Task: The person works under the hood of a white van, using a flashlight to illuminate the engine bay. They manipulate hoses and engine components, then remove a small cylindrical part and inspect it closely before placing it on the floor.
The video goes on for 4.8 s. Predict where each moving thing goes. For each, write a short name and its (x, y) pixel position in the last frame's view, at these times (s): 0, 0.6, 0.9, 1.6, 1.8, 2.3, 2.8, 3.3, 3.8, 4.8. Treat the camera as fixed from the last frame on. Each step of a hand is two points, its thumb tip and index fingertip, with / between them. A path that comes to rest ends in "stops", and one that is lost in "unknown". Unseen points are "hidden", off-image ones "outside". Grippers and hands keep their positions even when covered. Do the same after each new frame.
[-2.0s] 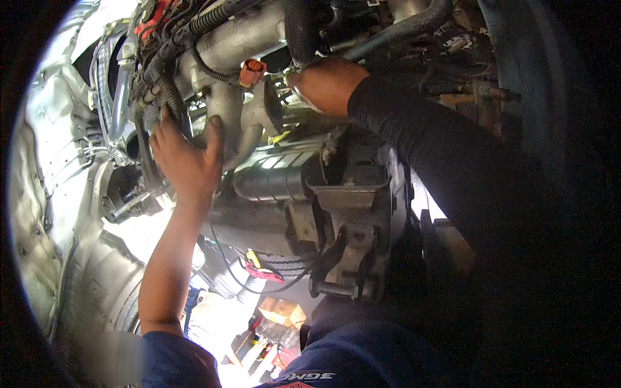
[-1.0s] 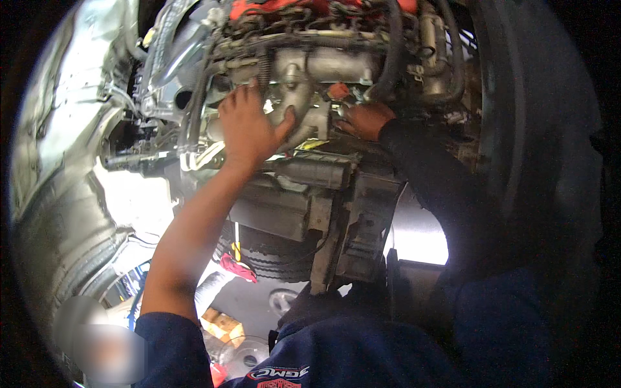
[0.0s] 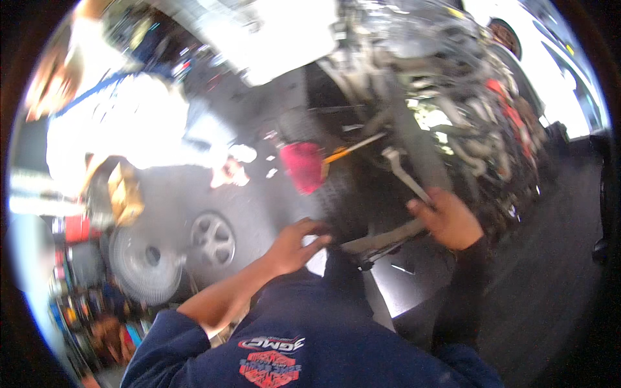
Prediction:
steel wrench: (408, 178) (188, 291) (165, 333) (157, 351) (156, 348) hidden hidden hidden hidden hidden
red rag: (303, 166) (303, 166) (303, 166) (303, 166) (303, 166) (303, 166) (297, 166) (297, 166) (277, 145) (355, 191)
left hand: (325, 239)/(325, 227) (189, 286)/(195, 287) (170, 331)/(174, 332) (155, 333)/(159, 337) (155, 334)/(158, 339) (139, 310)/(135, 315) (193, 266)/(193, 264) (182, 218)/(182, 214) (268, 171)/(274, 166) (341, 116)/(340, 113)
right hand: (415, 205)/(424, 202) (255, 278)/(256, 258) (241, 261)/(242, 243) (345, 261)/(349, 261) (354, 257)/(355, 252) (317, 211)/(329, 187) (307, 183)/(307, 173) (300, 174)/(301, 167) (282, 165)/(286, 166) (338, 202)/(349, 201)

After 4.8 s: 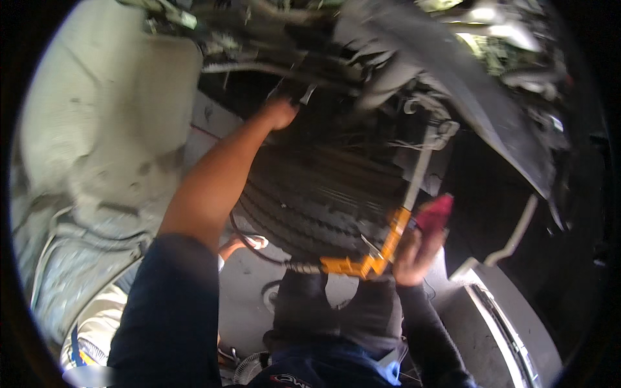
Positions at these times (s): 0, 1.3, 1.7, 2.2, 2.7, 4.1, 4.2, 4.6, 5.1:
red rag: (434, 217) hidden hidden (435, 223) (412, 248) (404, 247) stops
small silver sealant tube: (307, 94) (310, 97) (299, 94) (280, 91) (329, 246) outside outside outside (371, 367)
left hand: (298, 105)/(291, 100) (314, 109)/(311, 98) (297, 101)/(298, 96) (271, 105)/(270, 106) (337, 267)/(318, 250) outside outside outside (396, 367)/(381, 350)
right hand: (414, 236)/(425, 223) (451, 267)/(477, 260) (445, 261)/(472, 253) (419, 245)/(443, 227) (409, 303)/(421, 276) outside outside outside (565, 322)/(578, 289)

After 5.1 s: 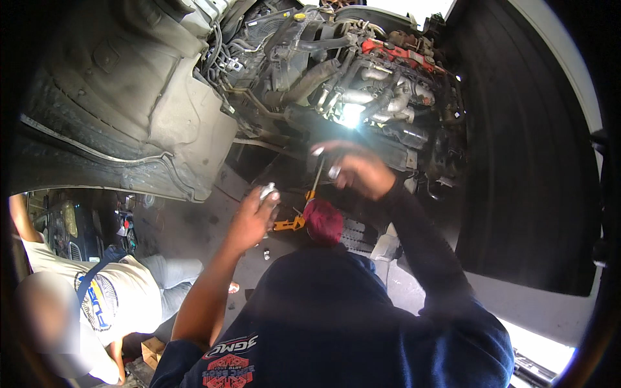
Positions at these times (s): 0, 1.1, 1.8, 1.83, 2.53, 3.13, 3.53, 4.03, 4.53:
small silver sealant tube: (268, 193) (236, 314) (238, 311) (237, 311) (239, 304) hidden hidden hidden (244, 301)
left hand: (276, 194)/(276, 202) (235, 305)/(241, 311) (236, 302)/(243, 308) (236, 302)/(243, 308) (237, 295)/(242, 302) unknown
right hand: (338, 161)/(319, 144) (348, 111)/(339, 102) (349, 117)/(345, 98) (349, 117)/(347, 99) (346, 109)/(344, 110) (339, 109)/(339, 109) (342, 108)/(342, 108) (343, 106)/(339, 106) (355, 94)/(353, 93)

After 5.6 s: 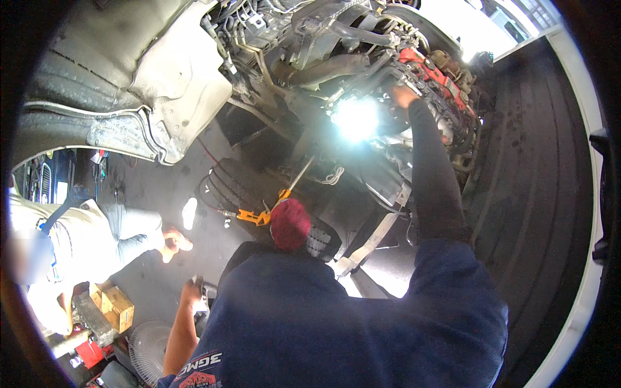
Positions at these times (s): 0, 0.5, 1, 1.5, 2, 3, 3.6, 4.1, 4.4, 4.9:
small silver sealant tube: (198, 284) (195, 287) (196, 289) (199, 285) (196, 275) (205, 283) (188, 270) (193, 264) (192, 265) (194, 269)
left hand: (200, 275)/(202, 283) (196, 281)/(197, 287) (196, 280)/(196, 286) (199, 276)/(197, 281) (198, 269)/(200, 277) (208, 274)/(207, 283) (191, 265)/(190, 273) (195, 257)/(194, 264) (196, 258)/(194, 264) (198, 266)/(197, 270)
right hand: (383, 93)/(383, 94) (382, 99)/(376, 99) (377, 99)/(377, 102) (379, 102)/(377, 102) (372, 109)/(371, 98) (354, 113)/(350, 114) (350, 111)/(348, 109) (348, 113)/(347, 111) (349, 112)/(346, 112) (361, 108)/(360, 98)

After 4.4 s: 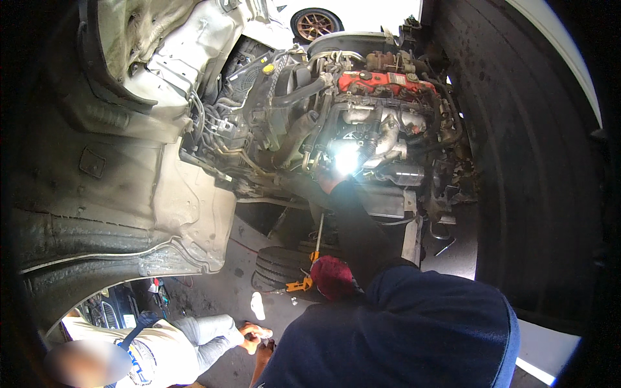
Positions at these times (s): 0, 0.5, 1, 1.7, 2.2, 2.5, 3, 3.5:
small silver sealant tube: (270, 344) (273, 348) (284, 356) (280, 374) (279, 368) (280, 370) (299, 376) (325, 386)
left hand: (271, 337)/(272, 344) (276, 343)/(276, 348) (283, 349)/(285, 355) (275, 364)/(279, 369) (277, 361)/(280, 367) (278, 362)/(282, 369) (301, 371)/(301, 375) (324, 381)/(326, 381)
right hand: (331, 162)/(328, 164) (336, 154)/(331, 146) (352, 139)/(352, 135) (340, 144)/(345, 143) (339, 144)/(344, 141) (339, 141)/(343, 138) (343, 111)/(339, 113) (317, 141)/(317, 143)

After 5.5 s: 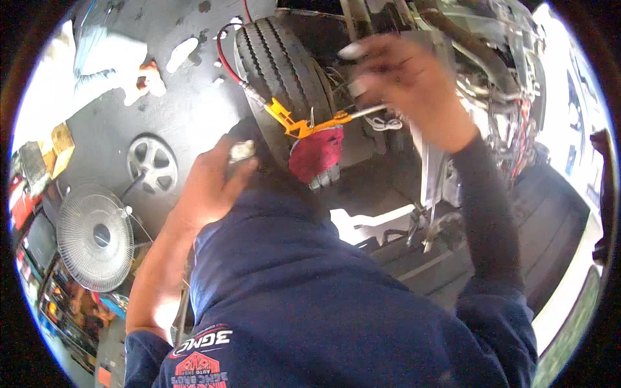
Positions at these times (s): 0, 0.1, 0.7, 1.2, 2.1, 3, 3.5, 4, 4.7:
red rag: (316, 153) (316, 153) (316, 153) (318, 141) (318, 141) (298, 138) (305, 136) (332, 147) (341, 150)
small silver sealant tube: (242, 151) (248, 152) (274, 183) (293, 109) (414, 19) (530, 141) (522, 139) (528, 140) (528, 140)
thick open-ended rubber hose: (471, 47) (471, 47) (471, 47) (471, 47) (471, 47) hidden hidden (478, 55) (453, 41)
left hand: (230, 168)/(220, 156) (258, 167)/(248, 147) (276, 207)/(270, 181) (277, 116)/(284, 100) (396, 23)/(397, 12) (523, 139)/(526, 129) (521, 138)/(527, 127) (479, 62)/(501, 63) (459, 53)/(481, 54)
right hand: (398, 73)/(389, 58) (353, 110)/(344, 90) (299, 210)/(314, 175) (316, 146)/(330, 143) (302, 150)/(306, 152) (285, 147)/(288, 141) (287, 141)/(294, 136) (335, 154)/(343, 152) (344, 147)/(350, 142)

